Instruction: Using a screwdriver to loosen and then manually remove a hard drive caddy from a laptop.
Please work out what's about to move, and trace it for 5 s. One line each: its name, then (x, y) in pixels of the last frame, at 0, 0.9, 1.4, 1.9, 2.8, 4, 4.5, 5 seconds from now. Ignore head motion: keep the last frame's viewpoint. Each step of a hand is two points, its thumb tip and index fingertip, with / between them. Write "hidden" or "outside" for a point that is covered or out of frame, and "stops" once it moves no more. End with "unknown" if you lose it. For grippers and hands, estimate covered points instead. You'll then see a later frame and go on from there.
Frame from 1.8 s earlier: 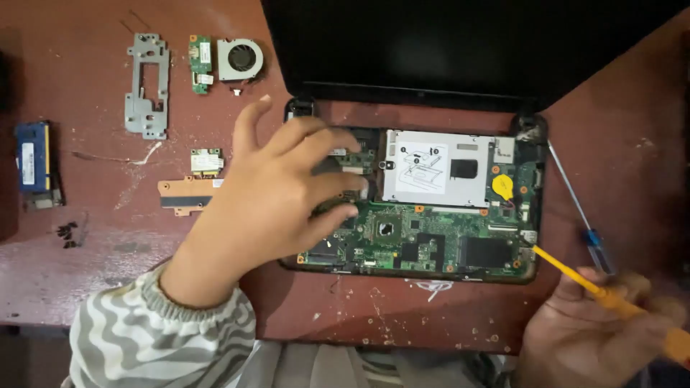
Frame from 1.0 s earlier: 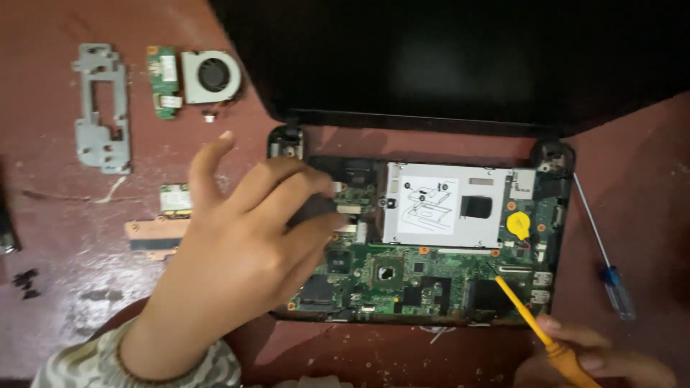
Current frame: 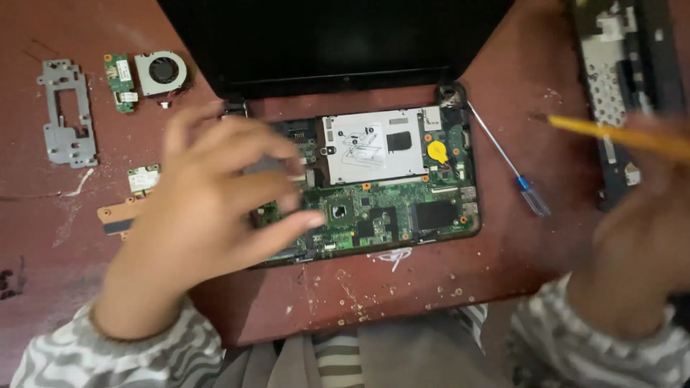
yellow-orange screwdriver with red cap: (645, 140) (338, 229) (315, 270) (317, 259) (378, 364) (516, 263) (543, 242) (577, 214)
yellow coin cell battery with wire: (437, 151) (437, 151) (437, 151) (424, 142) (355, 335) hidden hidden (124, 137)
left hand: (327, 221)/(287, 215) (320, 242)/(316, 236) (290, 275)/(279, 264) (287, 269)/(280, 260) (349, 344)/(333, 331) (268, 281)/(271, 263) (113, 158)/(118, 158) (106, 142)/(116, 138)
right hand: (649, 142)/(627, 131) (450, 177)/(444, 161) (438, 162)/(442, 160) (445, 153)/(447, 159) (384, 321)/(385, 320) (511, 238)/(540, 232) unknown

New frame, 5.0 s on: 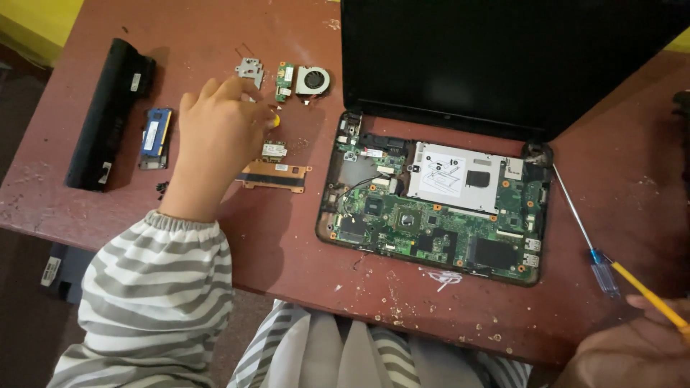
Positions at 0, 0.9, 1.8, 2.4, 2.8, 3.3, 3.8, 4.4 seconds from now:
yellow-orange screwdriver with red cap: (660, 305) (624, 144) (598, 171) (601, 131) (603, 123) (607, 109) (608, 100) (593, 96)
left hand: (263, 119)/(270, 119) (401, 184)/(401, 158) (400, 181)/(396, 163) (403, 182)/(399, 158) (395, 196)/(397, 166) stops
right hand: outside/(646, 308) (562, 165)/(615, 118) (583, 174)/(559, 164) (591, 132)/(553, 142) (564, 128)/(624, 76) (571, 115)/(608, 106) (572, 113)/(608, 96) (574, 116)/(603, 113)

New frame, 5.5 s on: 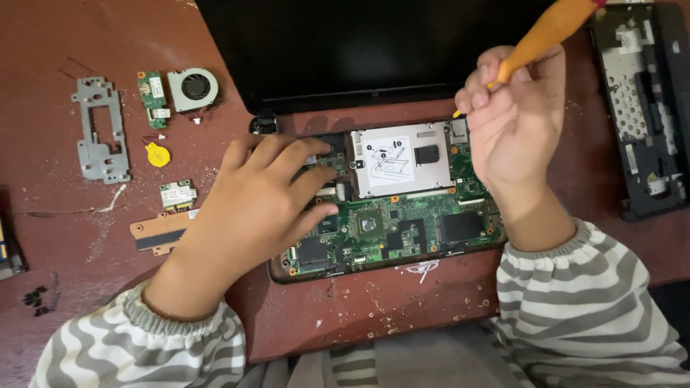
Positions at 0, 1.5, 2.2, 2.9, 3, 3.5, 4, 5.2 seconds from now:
yellow-orange screwdriver with red cap: (526, 52) (509, 54) (516, 53) (509, 54) (512, 53) (528, 57) (547, 57) (512, 59)
right hand: (513, 73)/(520, 62) (502, 72)/(515, 59) (510, 69)/(523, 45) (505, 65)/(534, 33) (513, 59)/(542, 52) (509, 65)/(523, 58) (517, 69)/(541, 62) (497, 78)/(527, 49)

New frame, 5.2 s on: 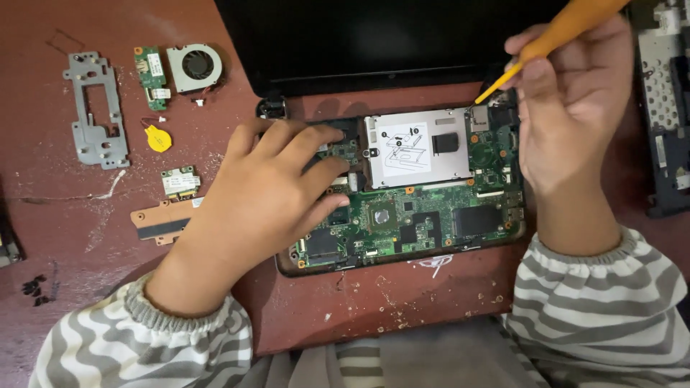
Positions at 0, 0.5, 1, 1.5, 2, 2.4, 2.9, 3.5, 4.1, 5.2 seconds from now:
yellow-orange screwdriver with red cap: (550, 39) (574, 44) (547, 34) (568, 42) (548, 39) (567, 42) (590, 50) (550, 39) (570, 61) (542, 85)
left hand: (341, 198)/(337, 166) (342, 196)/(337, 165) (340, 198)/(337, 164) (340, 197)/(337, 165) (341, 197)/(337, 165) (341, 198)/(336, 164) (340, 197)/(337, 162) (340, 197)/(337, 163) (380, 210)/(354, 141) (177, 109)/(200, 106)
right hand: (532, 59)/(568, 27) (542, 48)/(574, 17) (546, 46)/(598, 3) (543, 53)/(571, 24) (528, 56)/(598, 32) (547, 68)/(584, 26) (536, 65)/(599, 20) (542, 52)/(583, 7) (556, 83)/(558, 58) (527, 100)/(547, 80)

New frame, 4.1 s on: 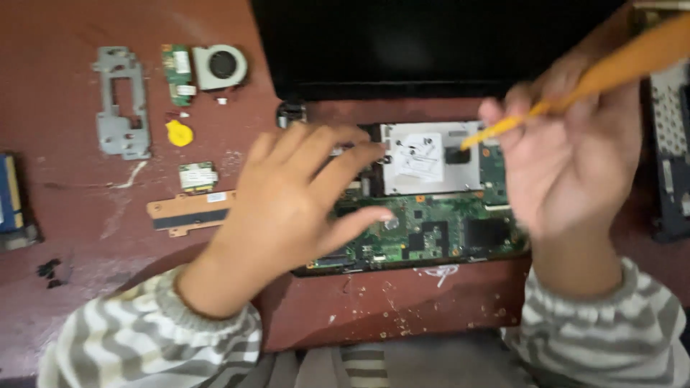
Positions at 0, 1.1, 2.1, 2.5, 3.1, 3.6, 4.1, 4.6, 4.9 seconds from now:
yellow-orange screwdriver with red cap: (591, 83) (561, 105) (633, 149) (612, 161) (601, 172) (596, 161) (585, 141) (594, 133) (595, 136)
left hand: (396, 215)/(374, 147) (206, 105)/(228, 104) (307, 174)/(295, 109) (381, 223)/(391, 137) stops
right hand: (575, 104)/(579, 79) (546, 118)/(567, 100) (572, 156)/(628, 150) (562, 165)/(645, 116) (548, 171)/(667, 152) (551, 176)/(611, 118) (542, 157)/(613, 102) (566, 151)/(582, 147) (556, 150)/(574, 141)

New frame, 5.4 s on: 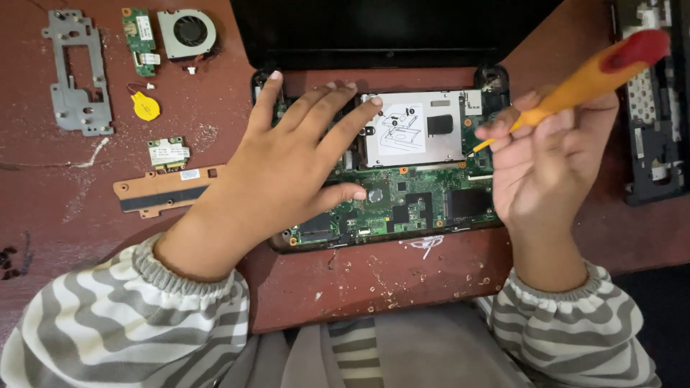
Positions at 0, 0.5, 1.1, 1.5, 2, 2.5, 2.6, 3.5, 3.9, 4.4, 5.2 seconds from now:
yellow-orange screwdriver with red cap: (565, 97) (577, 106) (573, 100) (566, 96) (583, 97) (567, 93) (566, 92) (564, 98) (578, 110) (567, 105) (568, 111)
right hand: (547, 118)/(573, 92) (539, 119)/(590, 74) (549, 120)/(610, 61) (550, 116)/(551, 87) (559, 116)/(562, 102) (552, 114)/(545, 87) (555, 115)/(542, 79) (553, 116)/(544, 87) (575, 120)/(562, 93) (554, 121)/(551, 89) (545, 122)/(567, 91)

